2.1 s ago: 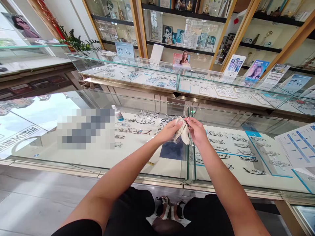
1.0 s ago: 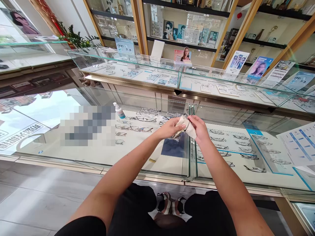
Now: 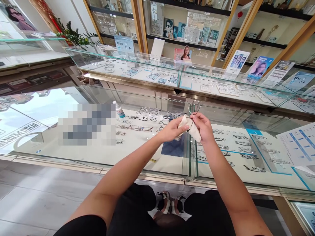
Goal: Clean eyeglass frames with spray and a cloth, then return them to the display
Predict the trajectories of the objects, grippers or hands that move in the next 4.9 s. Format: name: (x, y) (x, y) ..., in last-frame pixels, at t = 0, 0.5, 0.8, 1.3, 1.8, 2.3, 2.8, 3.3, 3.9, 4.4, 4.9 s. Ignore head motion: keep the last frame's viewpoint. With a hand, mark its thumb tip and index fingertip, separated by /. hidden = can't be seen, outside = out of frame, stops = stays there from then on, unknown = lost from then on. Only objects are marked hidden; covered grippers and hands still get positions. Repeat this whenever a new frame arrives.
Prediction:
cream cleaning cloth: (190, 127) (189, 126) (187, 127) (184, 124) (201, 156) (199, 154) stops
thin-rimmed eyeglasses with tag: (192, 114) (193, 114) (194, 115) (211, 108) (212, 107) (205, 104) (187, 116) (188, 115) (185, 108) (201, 69) (199, 71)
left hand: (191, 126)/(189, 125) (192, 124)/(187, 127) (188, 120)/(187, 125) (186, 118)/(184, 125) (203, 157)/(200, 156) (191, 128)/(191, 119) (186, 124)/(185, 111) (185, 121)/(180, 109) (181, 112)/(172, 99) (195, 74)/(180, 54) (191, 78)/(179, 59)
right hand: (192, 116)/(192, 119) (192, 116)/(193, 120) (194, 115)/(194, 118) (216, 107)/(213, 110) (214, 107)/(213, 111) (208, 109)/(206, 112) (192, 120)/(193, 124) (197, 118)/(197, 112) (194, 115)/(198, 106) (215, 80)/(226, 65) (211, 83)/(220, 70)

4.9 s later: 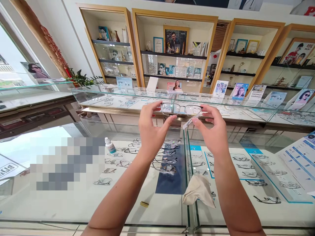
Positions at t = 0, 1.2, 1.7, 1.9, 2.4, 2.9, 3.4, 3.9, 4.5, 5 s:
thin-rimmed eyeglasses with tag: (182, 109) (182, 110) (184, 109) (184, 109) (181, 109) (180, 108) (181, 108) (181, 108) (176, 110) (172, 126)
left hand: (176, 116)/(163, 103) (177, 117)/(166, 103) (176, 116)/(167, 104) (176, 116)/(167, 105) (176, 116)/(164, 102) (173, 114)/(160, 101) (174, 115)/(161, 100) (175, 116)/(161, 100) (172, 115)/(156, 101) (167, 132)/(153, 120)
right hand: (194, 118)/(199, 107) (195, 119)/(199, 106) (199, 118)/(202, 103) (199, 118)/(202, 102) (198, 119)/(199, 104) (197, 117)/(198, 100) (198, 118)/(198, 100) (197, 118)/(199, 101) (193, 122)/(194, 103) (192, 131)/(194, 119)

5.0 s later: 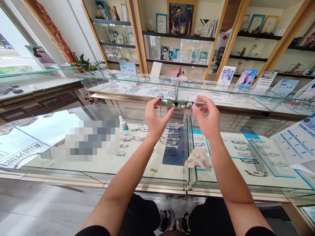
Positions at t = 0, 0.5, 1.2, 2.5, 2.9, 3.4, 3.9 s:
thin-rimmed eyeglasses with tag: (177, 104) (176, 118) (174, 121) (177, 126) (178, 127) (179, 125) (176, 125)
left hand: (173, 109)/(161, 99) (173, 125)/(165, 116) (173, 125)/(167, 116) (177, 131)/(174, 120) (178, 133)/(177, 121) (178, 128)/(178, 131) (176, 127)/(174, 129)
right hand: (194, 107)/(196, 97) (192, 121)/(189, 117) (189, 122)/(184, 121) (184, 127)/(182, 128) (181, 131)/(182, 132) (183, 127)/(183, 128) (183, 127)/(186, 132)

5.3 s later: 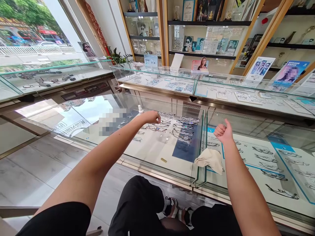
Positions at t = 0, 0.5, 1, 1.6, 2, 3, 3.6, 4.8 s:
dark-rimmed eyeglasses with tag: (163, 121) (163, 120) (166, 115) (198, 121) (197, 119) (195, 117) (196, 122) (197, 119)
left hand: (158, 124)/(159, 124) (160, 121)/(161, 120) (164, 115)/(163, 115) (198, 115)/(195, 117) (196, 119)/(194, 122) (196, 119)/(193, 122) (198, 122)/(196, 125) (190, 114)/(188, 116)
right hand: (224, 119)/(226, 130) (225, 118)/(226, 130) (225, 119)/(225, 130) (220, 117)/(223, 128) (201, 118)/(203, 126) (212, 119)/(211, 120) (201, 119)/(201, 122) (210, 118)/(211, 121)

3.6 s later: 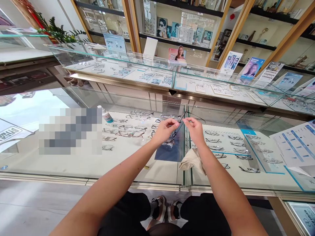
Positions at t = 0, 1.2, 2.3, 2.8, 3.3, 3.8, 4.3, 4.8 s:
dark-rimmed eyeglasses with tag: (178, 126) (179, 122) (176, 123) (181, 122) (184, 119) (185, 119) (176, 126) (181, 124)
small white spray bottle: (106, 115) (106, 115) (106, 115) (106, 117) (128, 120) (161, 125) (165, 125) (169, 125)
left hand: (181, 124)/(178, 126) (171, 114)/(168, 116) (124, 105)/(106, 96) (115, 113)/(102, 110) unknown
right hand: (184, 119)/(183, 122) (193, 118)/(194, 121) (184, 123)/(181, 124) (190, 121)/(187, 122) (190, 119)/(188, 122) (185, 122)/(183, 124) (177, 128)/(175, 131) (182, 124)/(180, 127)

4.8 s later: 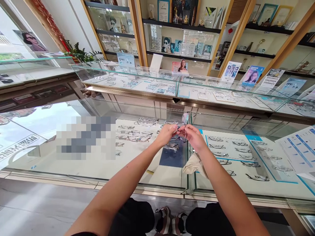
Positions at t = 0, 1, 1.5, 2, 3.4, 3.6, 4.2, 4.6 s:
cream cleaning cloth: (194, 165) (194, 165) (194, 165) (194, 165) (189, 143) (183, 130) (177, 122) (178, 125)
dark-rimmed eyeglasses with tag: (184, 128) (197, 121) (198, 121) (198, 121) (202, 118) (201, 119) (187, 127) (182, 130)
small white spray bottle: (173, 129) (129, 114) (118, 121) stops
left hand: (177, 124)/(174, 135) (134, 115)/(131, 111) (125, 119)/(121, 118) (126, 120)/(116, 117) (184, 136)/(185, 135) (177, 128)/(181, 123) (174, 123)/(178, 119) (180, 126)/(177, 124)
right hand: (185, 128)/(183, 131) (200, 122)/(198, 123) (200, 122)/(198, 122) (200, 121)/(199, 123) (203, 119)/(202, 120) (203, 120)/(201, 121) (186, 129)/(185, 132) (183, 131)/(183, 135)

